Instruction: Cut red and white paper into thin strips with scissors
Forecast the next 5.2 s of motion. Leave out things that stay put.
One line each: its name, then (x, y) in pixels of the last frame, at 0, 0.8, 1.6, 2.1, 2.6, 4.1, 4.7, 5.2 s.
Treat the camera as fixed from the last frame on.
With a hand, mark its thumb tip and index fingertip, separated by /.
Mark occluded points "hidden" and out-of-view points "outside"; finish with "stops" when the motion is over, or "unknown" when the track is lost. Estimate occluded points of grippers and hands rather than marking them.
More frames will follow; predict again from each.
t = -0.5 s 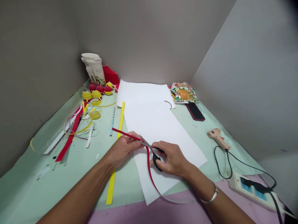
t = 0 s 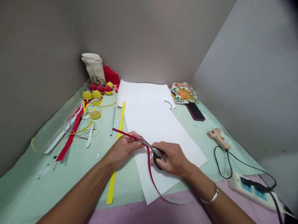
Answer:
red paper strip: (149, 157) (157, 161) (158, 161) (153, 160) (146, 160) stops
black-handled scissors: (154, 150) (159, 144) (156, 140) (151, 148) (150, 152) stops
left hand: (144, 144)/(141, 141) (142, 138)/(142, 136) (139, 136)/(140, 134) (137, 135)/(137, 129) (136, 140)/(134, 135) (138, 142)/(135, 138) stops
right hand: (158, 159)/(152, 151) (156, 151)/(154, 142) (157, 150)/(154, 136) (156, 157)/(149, 145) (154, 162)/(148, 148) stops

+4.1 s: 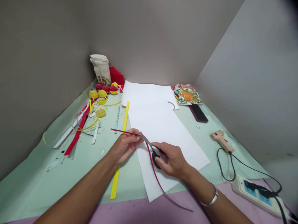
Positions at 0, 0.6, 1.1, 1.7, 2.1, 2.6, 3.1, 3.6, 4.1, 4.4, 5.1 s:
red paper strip: (150, 157) (151, 157) (151, 157) (152, 158) (150, 158) (150, 159) (152, 159) (158, 160) (154, 160) stops
black-handled scissors: (154, 149) (154, 148) (154, 149) (154, 149) (153, 149) (154, 150) (155, 146) (157, 144) (156, 147) (154, 150) (154, 150)
left hand: (141, 140)/(139, 136) (141, 140)/(140, 136) (143, 141)/(141, 137) (143, 141)/(141, 137) (142, 142)/(142, 137) (143, 142)/(143, 138) (144, 140)/(143, 136) (145, 138)/(145, 129) (142, 141)/(141, 138) stops
right hand: (158, 159)/(152, 145) (158, 158)/(152, 145) (158, 159)/(152, 145) (158, 158)/(152, 145) (158, 159)/(152, 146) (157, 158)/(152, 145) (159, 155)/(154, 143) (161, 152)/(155, 140) (160, 156)/(154, 143) (159, 159)/(152, 146) (158, 159)/(151, 146)

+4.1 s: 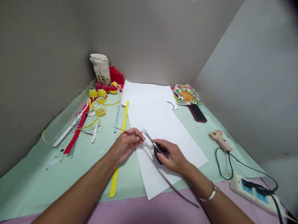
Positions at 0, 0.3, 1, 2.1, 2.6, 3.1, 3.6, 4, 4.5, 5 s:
red paper strip: (153, 159) (151, 159) (151, 159) (158, 153) (156, 153) (157, 154) (157, 153) (157, 155) (157, 157) (158, 160)
black-handled scissors: (155, 146) (153, 149) (153, 149) (159, 139) (156, 139) (156, 139) (155, 140) (154, 141) (155, 144) (153, 152)
left hand: (141, 139)/(140, 136) (141, 139)/(139, 136) (142, 139)/(140, 137) (141, 132)/(142, 131) (144, 132)/(140, 133) (143, 135)/(141, 130) (141, 130)/(140, 133) (141, 130)/(140, 134) (140, 130)/(139, 133) (139, 130)/(138, 129)
right hand: (159, 155)/(153, 142) (158, 158)/(151, 145) (157, 157)/(150, 145) (161, 146)/(157, 135) (156, 154)/(156, 133) (157, 151)/(155, 134) (157, 153)/(153, 136) (156, 153)/(152, 137) (157, 151)/(152, 140) (155, 160)/(148, 148)

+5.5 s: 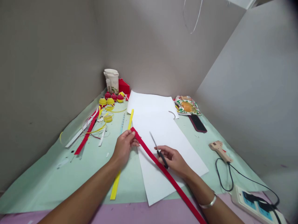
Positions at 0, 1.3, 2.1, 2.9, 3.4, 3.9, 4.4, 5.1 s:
red paper strip: (163, 169) (168, 176) (166, 182) (162, 181) (159, 183) stops
left hand: (137, 133)/(136, 135) (146, 137)/(145, 138) (148, 138)/(147, 139) stops

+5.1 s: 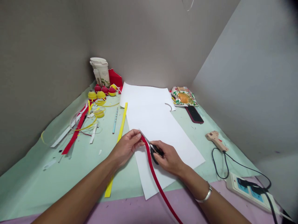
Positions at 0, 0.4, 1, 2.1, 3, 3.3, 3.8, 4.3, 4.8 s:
red paper strip: (156, 179) (155, 178) (155, 179) (155, 179) (168, 174) (168, 174) (167, 174) (161, 167) (155, 166)
black-handled scissors: (151, 147) (151, 147) (151, 147) (151, 147) (159, 134) (157, 135) stops
left hand: (143, 134)/(142, 135) (144, 135)/(142, 135) (145, 136)/(144, 136) (145, 137)/(144, 137) (140, 135)/(140, 128) (143, 136)/(142, 129) (142, 134)/(143, 128) (132, 129)/(134, 124) (128, 125)/(127, 129)
right hand: (156, 155)/(149, 144) (155, 155)/(149, 144) (155, 155)/(150, 144) (155, 154)/(150, 144) (153, 150)/(159, 129) (152, 153)/(158, 129) (152, 154)/(156, 130) (152, 152)/(155, 132) (155, 145)/(155, 132)

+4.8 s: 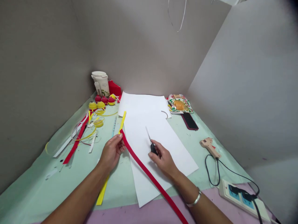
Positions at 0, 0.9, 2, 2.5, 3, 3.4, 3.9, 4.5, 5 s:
red paper strip: (149, 174) (154, 175) (151, 150) (150, 147) (154, 142) (155, 142) (155, 142) (152, 136) (151, 131)
black-handled scissors: (152, 144) (150, 147) (162, 121) (146, 147) (156, 137) (159, 137) (168, 158) (156, 163) (146, 151)
white paper sheet: (155, 146) (155, 146) (155, 146) (155, 146) (155, 146) (155, 146) (155, 146) (156, 144) (155, 135)
left hand: (125, 136)/(124, 139) (131, 137)/(131, 141) (141, 157)/(142, 157) (157, 204)/(166, 183) (159, 192)/(162, 172) (123, 142)/(119, 134) (142, 201)/(140, 221) (144, 188)/(140, 200) (138, 171)/(133, 177)
right hand: (150, 154)/(151, 141) (147, 161)/(147, 143) (160, 127)/(161, 120) (154, 157)/(146, 144) (159, 143)/(156, 135) (159, 143)/(159, 135) (179, 163)/(167, 157) (156, 174)/(156, 161) (146, 162)/(147, 149)

